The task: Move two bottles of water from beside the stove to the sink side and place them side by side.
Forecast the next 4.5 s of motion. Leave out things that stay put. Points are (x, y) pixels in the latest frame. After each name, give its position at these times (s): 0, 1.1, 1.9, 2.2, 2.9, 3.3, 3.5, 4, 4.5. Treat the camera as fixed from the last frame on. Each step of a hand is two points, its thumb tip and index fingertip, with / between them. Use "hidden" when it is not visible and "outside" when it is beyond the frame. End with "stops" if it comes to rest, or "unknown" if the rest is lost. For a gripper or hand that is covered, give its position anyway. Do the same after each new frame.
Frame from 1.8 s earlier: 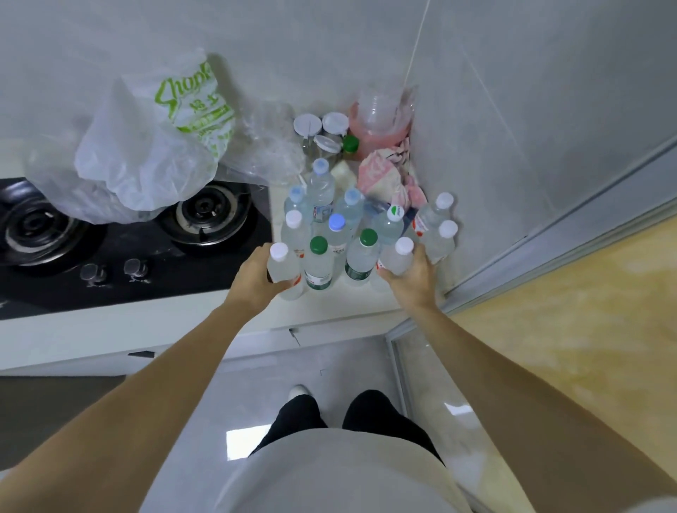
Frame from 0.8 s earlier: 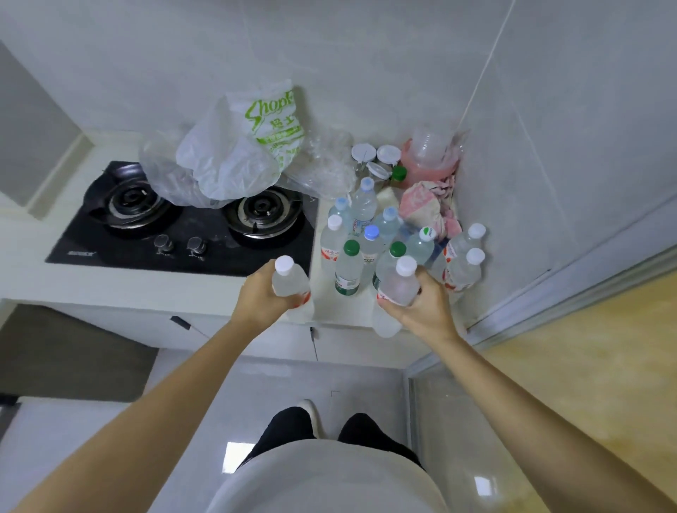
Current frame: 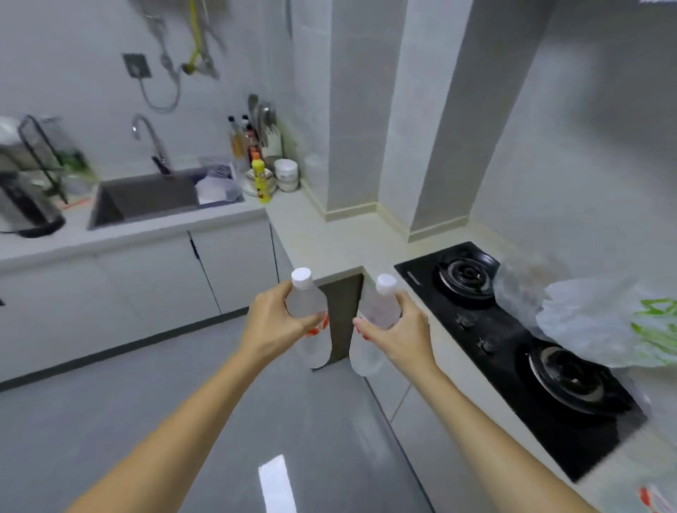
white-capped water bottle with red label: (310, 319) outside outside outside outside outside outside outside outside
white-capped water bottle with red label: (373, 325) (24, 170) outside outside outside outside outside outside outside
left hand: (324, 315)/(310, 295) outside outside outside outside outside outside outside outside
right hand: (353, 322)/(379, 297) (1, 179)/(16, 164) outside outside outside outside outside outside outside

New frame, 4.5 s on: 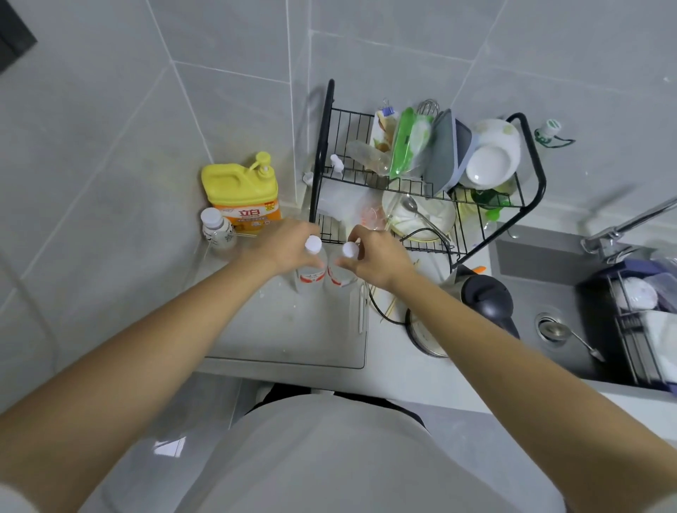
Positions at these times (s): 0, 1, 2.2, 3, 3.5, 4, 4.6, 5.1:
white-capped water bottle with red label: (310, 269) (317, 270) (328, 281) (328, 281) hidden hidden hidden hidden
white-capped water bottle with red label: (342, 271) (347, 271) (356, 281) (356, 281) hidden hidden hidden hidden
left hand: (323, 263)/(312, 247) (325, 261)/(320, 248) (370, 210)/(345, 145) outside outside unknown
right hand: (336, 259)/(352, 245) (350, 260)/(349, 241) (392, 212)/(410, 161) outside unknown

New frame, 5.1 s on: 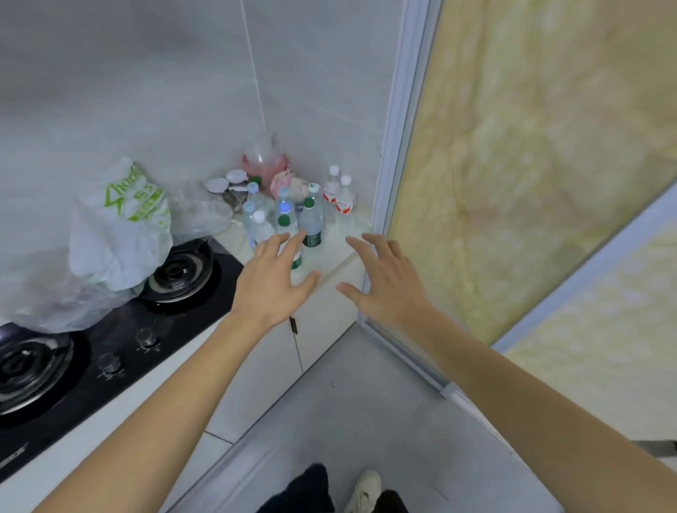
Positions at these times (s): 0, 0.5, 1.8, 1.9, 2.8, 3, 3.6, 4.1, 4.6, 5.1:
white-capped water bottle with red label: (331, 190) (331, 190) (334, 185) (333, 185) (327, 118) (309, 138) outside hidden hidden hidden
white-capped water bottle with red label: (344, 202) (344, 202) (343, 197) (344, 197) (368, 127) (363, 141) outside hidden hidden hidden
left hand: (316, 271)/(301, 231) (331, 198)/(320, 172) (334, 193)/(333, 186) (335, 193)/(334, 185) (337, 118)/(323, 99) (318, 133)/(293, 115) outside unknown
right hand: (340, 283)/(352, 238) (351, 208)/(356, 179) (334, 203)/(345, 194) (335, 201)/(345, 193) (362, 128)/(367, 117) (355, 142)/(358, 129) outside unknown

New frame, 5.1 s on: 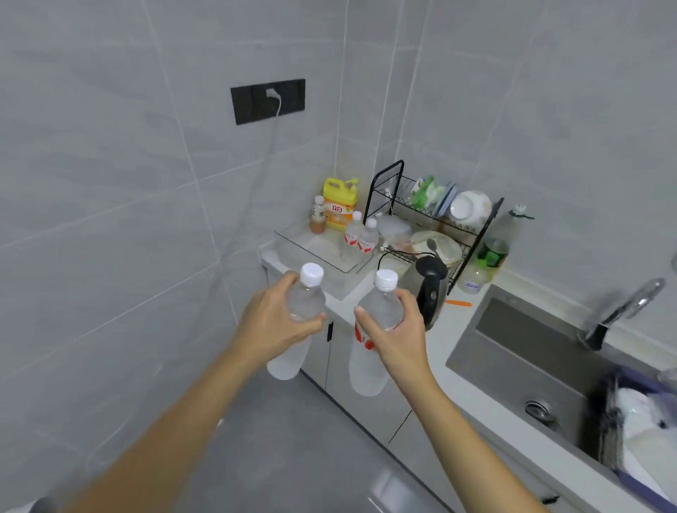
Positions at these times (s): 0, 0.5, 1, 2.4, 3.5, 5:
white-capped water bottle with red label: (297, 322) (306, 217) (332, 191) (316, 200) (315, 206) (321, 204)
white-capped water bottle with red label: (376, 333) (349, 229) (357, 211) (329, 216) (336, 213) (336, 217)
left hand: (323, 317)/(305, 294) (324, 222)/(311, 210) (343, 203)/(337, 196) (321, 215)/(323, 207) (317, 212)/(320, 207) (323, 215)/(325, 204)
right hand: (356, 307)/(381, 292) (338, 222)/(355, 215) (349, 205)/(364, 200) (323, 220)/(337, 212) (343, 209)/(346, 204) (339, 214)/(344, 209)

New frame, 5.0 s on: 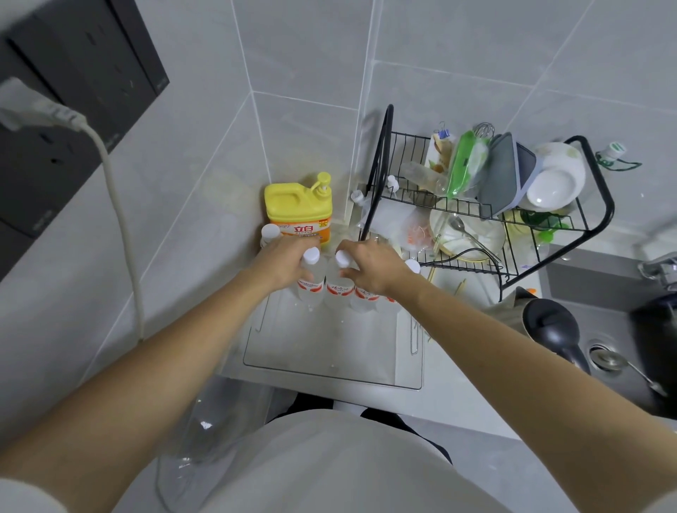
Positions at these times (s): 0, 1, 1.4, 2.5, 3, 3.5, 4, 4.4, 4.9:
left hand: (310, 280)/(306, 263) (363, 252)/(338, 208) (471, 235)/(464, 189) unknown
right hand: (341, 270)/(341, 252) (361, 251)/(361, 224) (461, 240)/(470, 209) unknown

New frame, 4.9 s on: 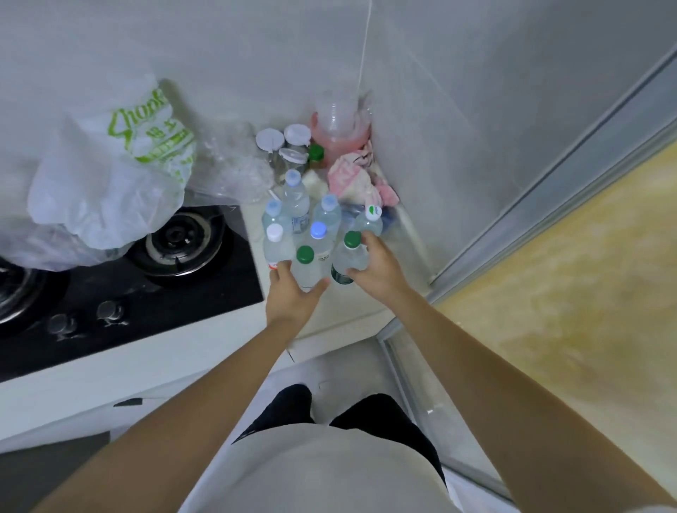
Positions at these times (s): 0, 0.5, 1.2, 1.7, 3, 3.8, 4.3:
green-capped water bottle with white and green label: (307, 271) (307, 276) (92, 457) hidden hidden hidden hidden
green-capped water bottle with dark green label: (348, 259) (341, 262) (176, 353) hidden hidden hidden hidden
left hand: (329, 279)/(295, 267) (326, 269)/(300, 274) (84, 468)/(41, 467) unknown
right hand: (349, 272)/(357, 242) (341, 280)/(345, 250) (145, 403)/(158, 351) unknown

